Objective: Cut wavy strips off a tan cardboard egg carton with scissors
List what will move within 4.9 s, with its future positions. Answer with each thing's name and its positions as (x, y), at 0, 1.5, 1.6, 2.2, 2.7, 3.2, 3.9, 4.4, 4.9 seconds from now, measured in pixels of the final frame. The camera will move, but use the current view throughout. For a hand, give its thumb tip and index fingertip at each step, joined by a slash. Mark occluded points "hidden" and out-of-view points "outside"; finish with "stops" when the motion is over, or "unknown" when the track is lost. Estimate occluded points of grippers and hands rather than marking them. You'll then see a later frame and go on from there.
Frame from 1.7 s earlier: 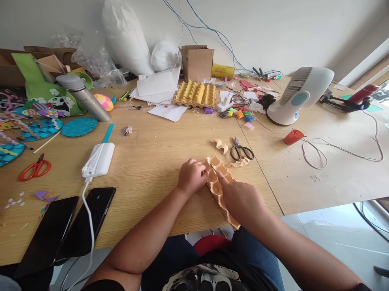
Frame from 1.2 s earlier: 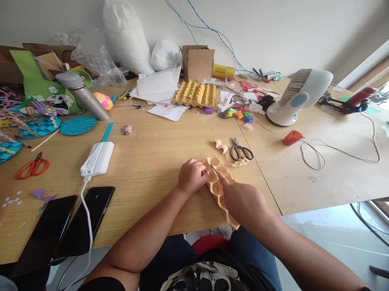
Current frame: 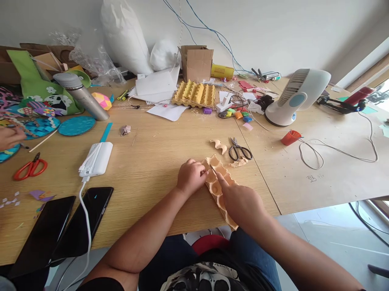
red-handled utility knife: (215, 172) (213, 171) (213, 171) (227, 161) (206, 152) (202, 155) (232, 155) (222, 185) (218, 181)
left hand: (207, 171)/(203, 176) (205, 170)/(202, 175) (205, 170)/(201, 176) (204, 169)/(203, 173) (204, 168)/(204, 171) (204, 168)/(204, 172) (207, 167)/(205, 163) (207, 177)/(205, 177) (208, 176)/(205, 180)
right hand: (228, 192)/(218, 171) (230, 192)/(218, 172) (228, 192)/(219, 172) (228, 170)/(225, 163) (209, 161)/(214, 163) (209, 161)/(210, 161) (230, 163)/(231, 160) (232, 198)/(223, 181) (229, 202)/(221, 182)

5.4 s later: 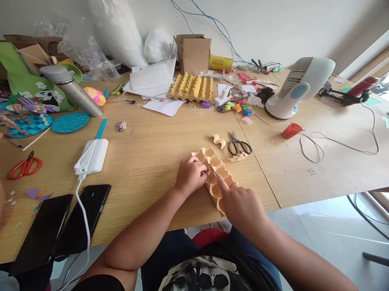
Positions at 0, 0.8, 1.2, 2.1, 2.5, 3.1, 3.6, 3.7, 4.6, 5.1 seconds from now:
red-handled utility knife: (216, 175) (219, 176) (218, 175) (218, 174) (218, 174) (218, 173) (224, 179) (234, 180) (228, 189) (229, 190)
left hand: (207, 171)/(204, 175) (208, 171)/(206, 175) (208, 172)/(205, 175) (208, 171)/(206, 175) (208, 172)/(206, 175) (209, 172)/(204, 177) (208, 172)/(205, 176) (207, 172)/(206, 175) (213, 184)/(211, 186) (215, 184)/(211, 187)
right hand: (228, 196)/(218, 175) (239, 198)/(223, 177) (239, 196)/(223, 178) (240, 191)/(225, 178) (239, 191)/(224, 177) (237, 193)/(223, 177) (245, 196)/(228, 177) (249, 194)/(236, 176) (250, 213)/(235, 192) (251, 215)/(234, 193)

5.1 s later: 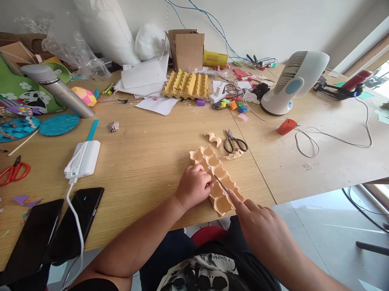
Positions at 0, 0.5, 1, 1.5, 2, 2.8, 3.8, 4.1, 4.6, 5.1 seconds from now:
tan cardboard egg carton: (215, 178) (211, 173) stops
red-handled utility knife: (225, 188) (223, 187) (222, 186) (221, 184) (221, 185) (221, 185) (219, 181) (217, 179) (219, 181) (220, 183)
left hand: (211, 183)/(207, 186) (208, 179)/(204, 184) (207, 177)/(205, 178) stops
right hand: (247, 212)/(230, 191) (247, 214)/(230, 192) (240, 206)/(228, 188) (237, 204)/(225, 185) (238, 204)/(226, 186) (237, 205)/(226, 187) (237, 204)/(223, 183) (238, 205)/(223, 183) stops

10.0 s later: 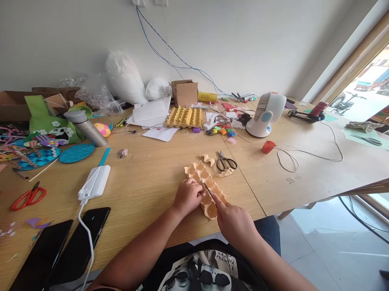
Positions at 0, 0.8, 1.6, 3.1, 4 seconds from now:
right hand: (221, 210)/(215, 195) (230, 217)/(215, 198) (230, 219)/(215, 199) (230, 222)/(214, 199) (232, 222)/(215, 201)

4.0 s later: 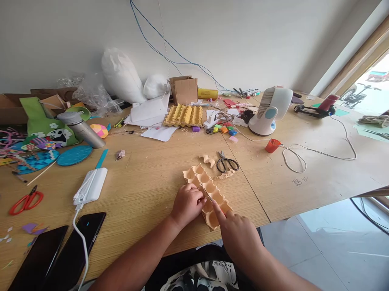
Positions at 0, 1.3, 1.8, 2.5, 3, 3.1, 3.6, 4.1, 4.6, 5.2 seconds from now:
red-handled utility knife: (210, 199) (214, 205) (214, 204) (213, 203) (214, 204) (216, 208) (216, 208) (219, 211) (220, 206) (217, 208)
right hand: (233, 229)/(215, 206) (236, 234)/(216, 208) (236, 235)/(217, 210) (234, 231)/(216, 207) (237, 234)/(217, 209) (240, 238)/(219, 212) (242, 240)/(219, 210) (246, 246)/(222, 212) (246, 236)/(224, 208) (241, 235)/(219, 209)

